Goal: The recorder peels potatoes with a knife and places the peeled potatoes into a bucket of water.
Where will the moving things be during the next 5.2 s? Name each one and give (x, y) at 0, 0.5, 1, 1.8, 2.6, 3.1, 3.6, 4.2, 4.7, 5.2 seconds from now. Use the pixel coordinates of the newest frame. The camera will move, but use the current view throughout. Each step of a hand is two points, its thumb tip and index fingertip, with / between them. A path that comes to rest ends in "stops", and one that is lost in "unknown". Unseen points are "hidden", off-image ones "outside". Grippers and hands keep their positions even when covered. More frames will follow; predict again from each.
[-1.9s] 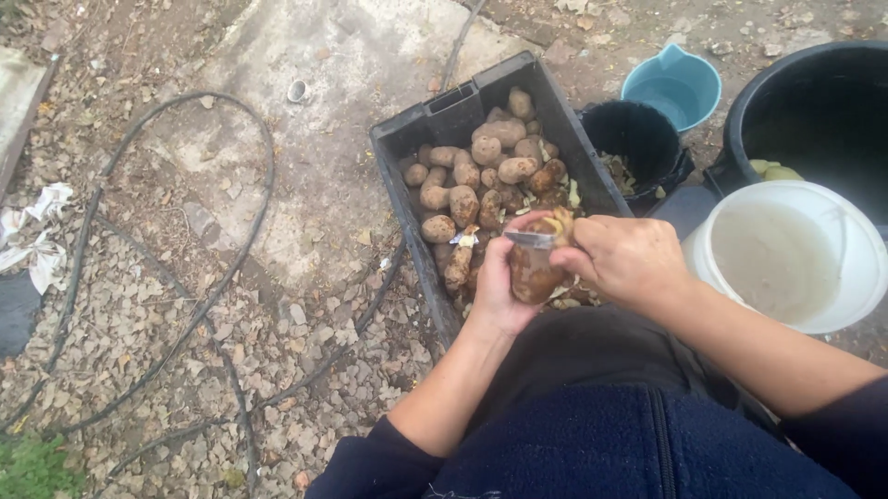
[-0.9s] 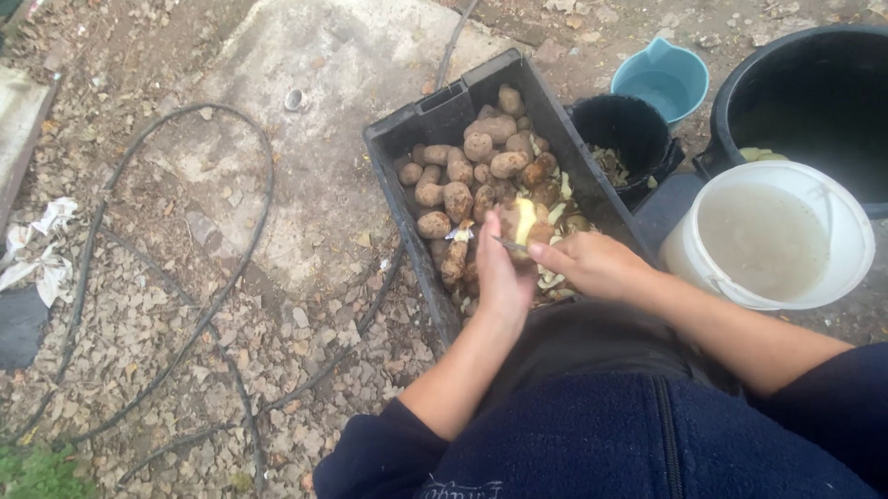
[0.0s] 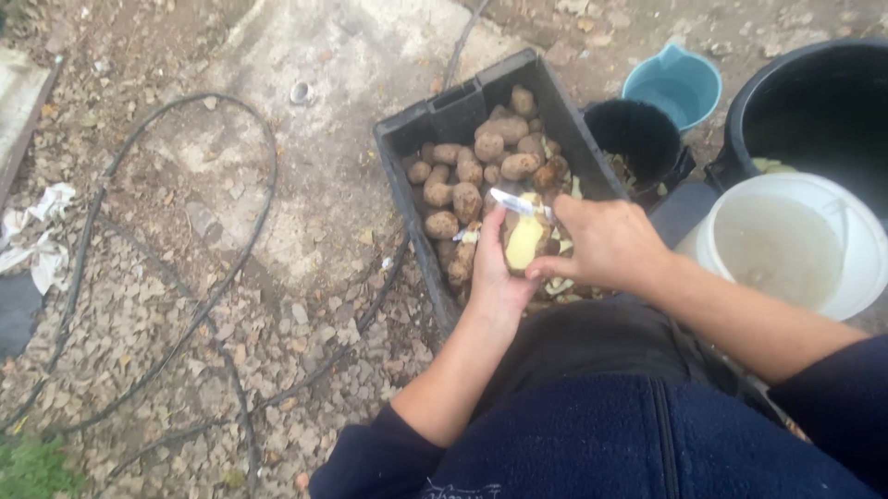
small paring knife: (531, 209) (526, 245) (538, 193) (527, 234) (551, 200) (545, 198) (524, 261) (544, 224) (540, 227) (538, 241)
left hand: (501, 199)/(524, 201) (491, 201)/(518, 198) (507, 199)/(528, 209) (494, 210)/(519, 205) (512, 208)/(530, 201) (505, 198)/(529, 195) (488, 203)/(515, 196) (519, 208)/(549, 199) (504, 207)/(527, 203) (492, 212)/(513, 205)
right hand: (530, 275)/(575, 229) (534, 253)/(564, 259) (534, 259)/(573, 225) (529, 269)/(566, 254) (537, 267)/(584, 234) (535, 276)/(583, 234) (530, 267)/(566, 266) (546, 256)/(594, 240) (535, 271)/(580, 250) (540, 255)/(578, 254)

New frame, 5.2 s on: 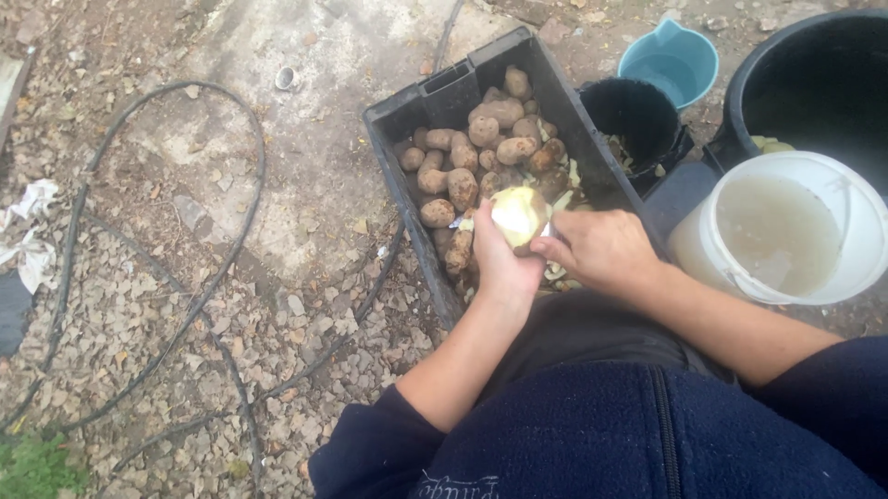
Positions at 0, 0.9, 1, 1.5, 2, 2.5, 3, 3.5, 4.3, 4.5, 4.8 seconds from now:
small paring knife: (531, 227) (539, 198) (541, 180) (553, 180) (545, 184) (522, 234) (536, 174) (515, 234) (537, 194) (540, 183) (526, 211)
oval potato: (519, 218) (533, 216) (543, 226) (533, 227) (529, 224) (521, 206) (523, 216) (515, 203) (516, 224) stops
left hand: (484, 199)/(506, 192) (505, 193)/(516, 205) (511, 192)/(517, 203) (506, 195)/(529, 201) (507, 200)/(523, 177) (497, 196)/(506, 180) (497, 192)/(521, 185) (485, 192)/(514, 183) (488, 199)/(511, 195) (499, 195)/(519, 195) (501, 197)/(520, 190)
right hand: (534, 242)/(573, 240) (550, 207)/(582, 220) (555, 189)/(561, 195) (550, 208)/(585, 211) (539, 227)/(576, 223) (532, 244)/(568, 240) (524, 262)/(571, 212) (526, 243)/(563, 234) (547, 197)/(579, 223) (528, 259)/(568, 210) (528, 252)/(572, 229)

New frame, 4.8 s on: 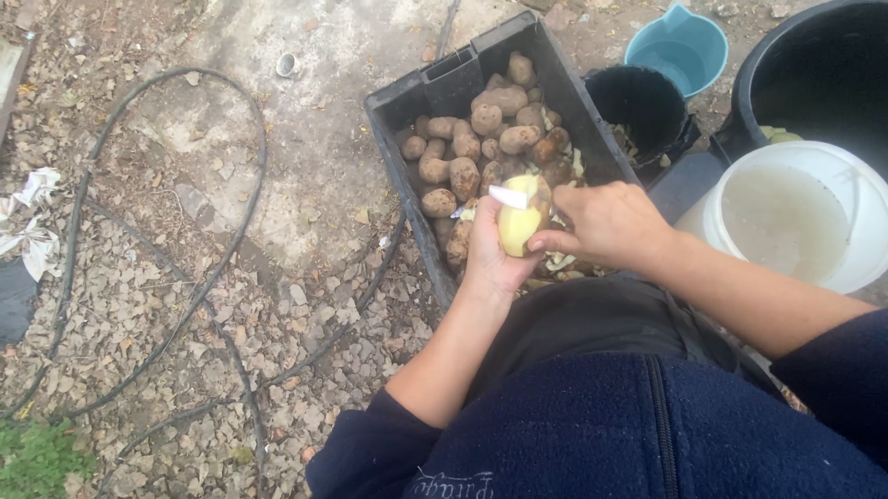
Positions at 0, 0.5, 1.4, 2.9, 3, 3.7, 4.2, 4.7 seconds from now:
small paring knife: (527, 202) (541, 179) (523, 214) (531, 210) (526, 217) (531, 204) (528, 197) (519, 230)
left hand: (502, 188)/(522, 182) (507, 192)/(524, 181) (487, 194)/(501, 189) (503, 196)/(522, 185) (498, 196)/(514, 186) (498, 192)/(514, 186) (509, 189)/(524, 191) (498, 191)/(516, 187)
right hand: (529, 244)/(574, 221) (534, 253)/(575, 208) (533, 234)/(568, 227) (529, 238)/(569, 225) (535, 232)/(567, 223) (542, 217)/(560, 239) (525, 252)/(571, 223) (532, 232)/(558, 243)

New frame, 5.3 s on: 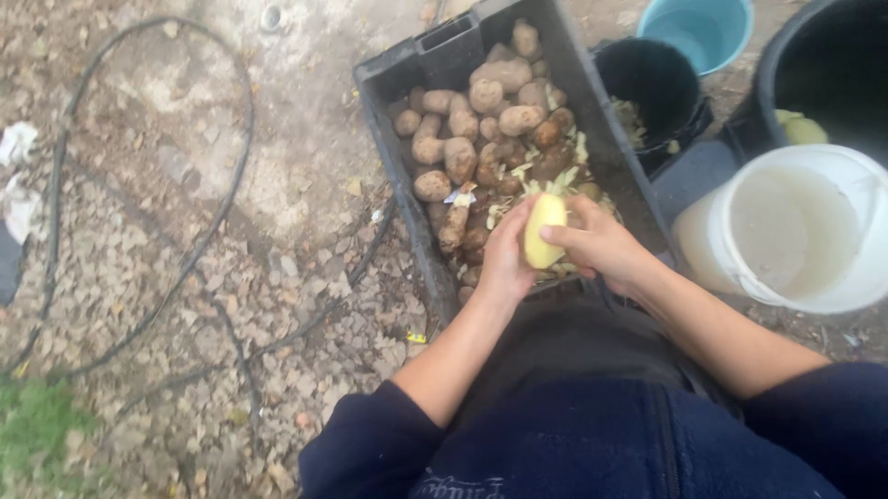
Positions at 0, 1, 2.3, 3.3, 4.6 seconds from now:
small paring knife: hidden (795, 166) (763, 156) (558, 211) (552, 229)
oval potato: (545, 230) (757, 188) hidden hidden hidden
large elongated potato: hidden (533, 212) (666, 209) (543, 225) (525, 186)
left hand: (524, 206)/(533, 197) (533, 228)/(525, 220) (668, 192)/(675, 194) (505, 204)/(546, 199) (487, 173)/(519, 172)
right hand: (542, 229)/(555, 206) (731, 196)/(785, 178) (752, 187)/(749, 191) (573, 293)/(595, 231) (558, 257)/(591, 234)

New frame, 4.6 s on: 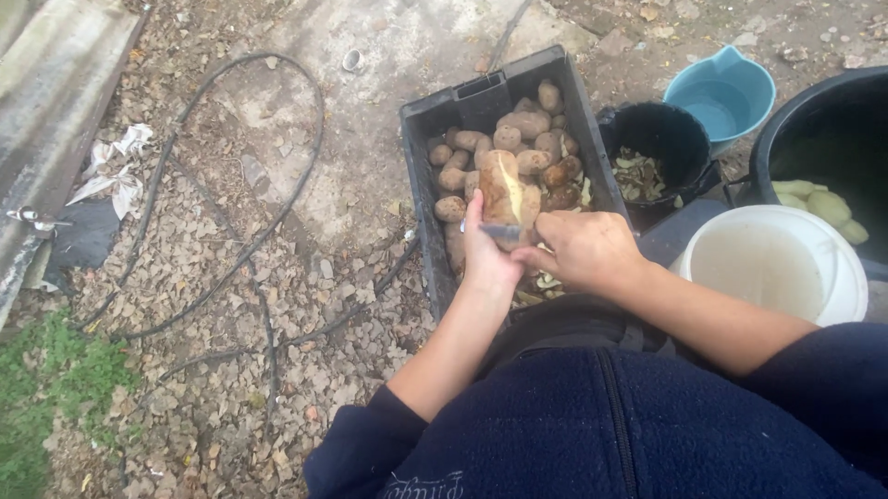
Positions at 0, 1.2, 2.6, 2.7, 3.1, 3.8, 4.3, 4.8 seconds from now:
small paring knife: (518, 234) (513, 188) (519, 170) (522, 175) (515, 189) (546, 161) (526, 184) (514, 204)
left hand: (475, 185)/(505, 190) (487, 188)/(501, 197) (491, 195)/(508, 195) (493, 192)/(506, 195) (489, 186)/(503, 190) (500, 202)/(507, 192) (489, 199)/(518, 202) (489, 181)/(509, 184)
right hand: (518, 257)/(551, 243) (511, 258)/(548, 218) (511, 245)/(551, 206) (510, 254)/(549, 215) (508, 254)/(549, 221) (537, 215)/(575, 192) (528, 213)/(568, 205) (513, 248)/(551, 229)

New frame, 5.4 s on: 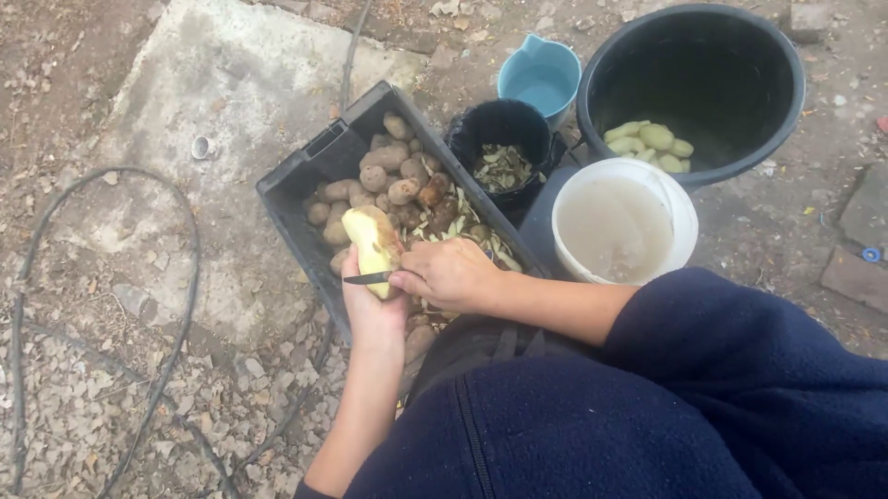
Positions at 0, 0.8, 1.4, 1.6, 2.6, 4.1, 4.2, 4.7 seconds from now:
small paring knife: (382, 277) (383, 264) (420, 187) (403, 188) (389, 236) (417, 205) (422, 216) (430, 227)
large elongated potato: (375, 249) (374, 250) (401, 248) (401, 257) (395, 288) (412, 242) (416, 236) (421, 236)
left hand: (353, 244)/(372, 233) (351, 241)/(372, 231) (376, 241)/(394, 231) (379, 253)/(390, 230) (367, 284)/(387, 258) (383, 234)/(410, 234) (387, 230)/(413, 228) (390, 228)/(410, 227)
right hand: (397, 281)/(418, 278) (397, 264)/(423, 273) (419, 220)/(448, 206) (418, 266)/(441, 204) (431, 294)/(433, 234) (422, 246)/(463, 225) (429, 244)/(465, 230) (442, 290)/(466, 248)

